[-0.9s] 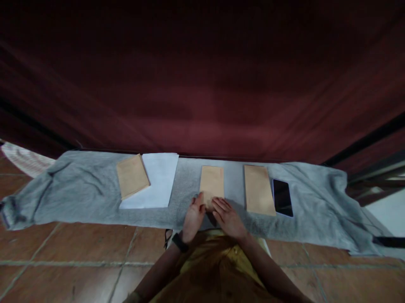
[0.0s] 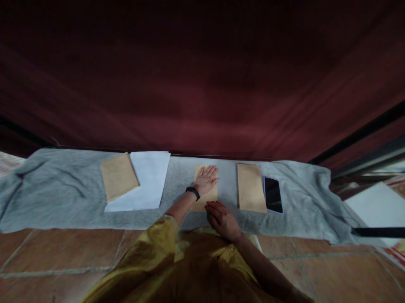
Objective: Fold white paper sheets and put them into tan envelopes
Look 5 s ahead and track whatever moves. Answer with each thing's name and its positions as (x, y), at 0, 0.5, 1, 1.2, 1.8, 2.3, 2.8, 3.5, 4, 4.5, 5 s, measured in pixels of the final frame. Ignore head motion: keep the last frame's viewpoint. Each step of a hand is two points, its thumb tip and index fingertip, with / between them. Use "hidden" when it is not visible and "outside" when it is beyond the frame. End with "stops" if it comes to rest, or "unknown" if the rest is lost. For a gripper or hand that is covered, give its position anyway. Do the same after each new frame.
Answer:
tan envelope: (206, 189) (204, 183) (204, 187) (203, 188) (204, 187) (205, 188) (205, 188) (206, 185) (206, 187) (206, 187) (224, 185)
left hand: (217, 181)/(219, 171) (215, 200)/(219, 189) (214, 226)/(217, 205) (213, 232)/(215, 207) (205, 238)/(207, 211) (203, 227)/(203, 206) (219, 188)/(217, 176) (208, 211)/(212, 198) (199, 203)/(196, 196) (197, 201)/(193, 202) (215, 204)/(210, 205)
right hand: (211, 217)/(204, 208) (217, 214)/(209, 211) (219, 214)/(212, 212) (217, 214)/(211, 207) (210, 225)/(206, 209) (215, 225)/(211, 210) (214, 223)/(211, 209) (214, 223)/(210, 211) (214, 220)/(211, 209) (216, 219)/(213, 208) (225, 209)/(217, 219)

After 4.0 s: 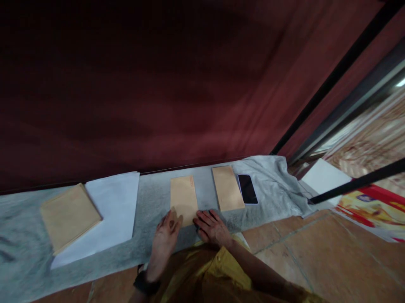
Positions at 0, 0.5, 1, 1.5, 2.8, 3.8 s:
tan envelope: (184, 200) (184, 200) (200, 193) hidden hidden (226, 192)
white paper sheet: (109, 215) (109, 215) (109, 215) (109, 215) (107, 212) (177, 207)
left hand: (179, 220)/(175, 213) (176, 217)/(172, 220) (194, 215)/(191, 217) (204, 217)/(201, 213) (145, 223)/(133, 218) (198, 225)/(201, 217)
right hand: (199, 232)/(194, 221) (200, 230)/(195, 220) (206, 217)/(201, 229) unknown

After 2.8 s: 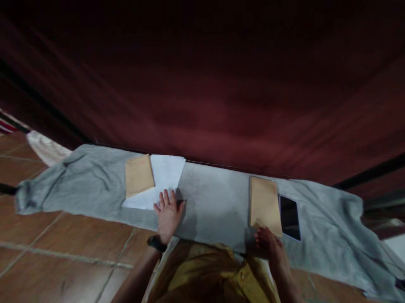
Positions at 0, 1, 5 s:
white paper sheet: (161, 182) (210, 201) (186, 188)
left hand: (181, 202)/(174, 194) (225, 227)/(229, 220) (161, 196)/(161, 192)

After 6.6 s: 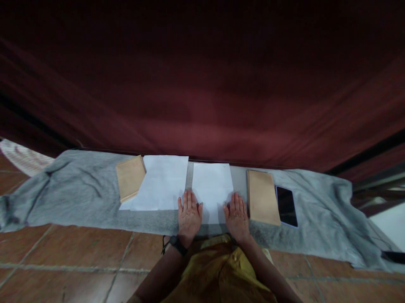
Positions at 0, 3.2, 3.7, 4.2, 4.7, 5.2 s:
right hand: (225, 207)/(232, 194) (217, 193)/(219, 183) (220, 193)/(223, 184) (220, 191)/(222, 181) (220, 178)/(224, 170) (219, 177)/(220, 170)

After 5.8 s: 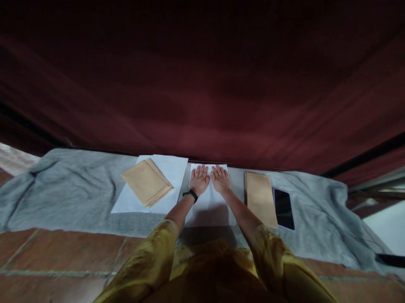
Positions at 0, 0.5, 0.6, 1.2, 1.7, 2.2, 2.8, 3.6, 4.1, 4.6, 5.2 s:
left hand: (207, 177)/(207, 168) (208, 177)/(208, 167) (208, 178)/(207, 168) (210, 213)/(207, 198) (208, 216)/(206, 201) (204, 216)/(200, 200) (209, 203)/(208, 190) (218, 183)/(215, 173) (217, 175)/(213, 167) (203, 188)/(196, 176) (200, 200)/(203, 189)
right hand: (212, 175)/(213, 168) (220, 184)/(224, 176) (217, 191)/(219, 181) (218, 202)/(219, 190) (219, 209)/(222, 195) (216, 215)/(219, 200) (215, 203)/(216, 191) (221, 194)/(226, 183) (221, 193)/(226, 183) (221, 194)/(226, 183) (203, 199)/(204, 188)

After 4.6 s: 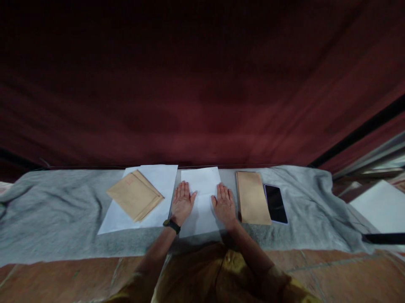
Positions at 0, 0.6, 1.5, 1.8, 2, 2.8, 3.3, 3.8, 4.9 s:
left hand: (195, 194)/(187, 183) (193, 207)/(195, 195) (192, 213)/(186, 200) (205, 223)/(207, 207) (203, 223)/(201, 207) (194, 218)/(189, 203) (197, 191)/(192, 182) (194, 189)/(188, 180) (197, 186)/(193, 178)
right hand: (214, 198)/(218, 186) (196, 206)/(197, 194) (217, 207)/(222, 194) (202, 220)/(201, 205) (209, 219)/(210, 204) (214, 212)/(217, 199) (206, 188)/(208, 180) (205, 178)/(206, 171) (216, 186)/(222, 177)

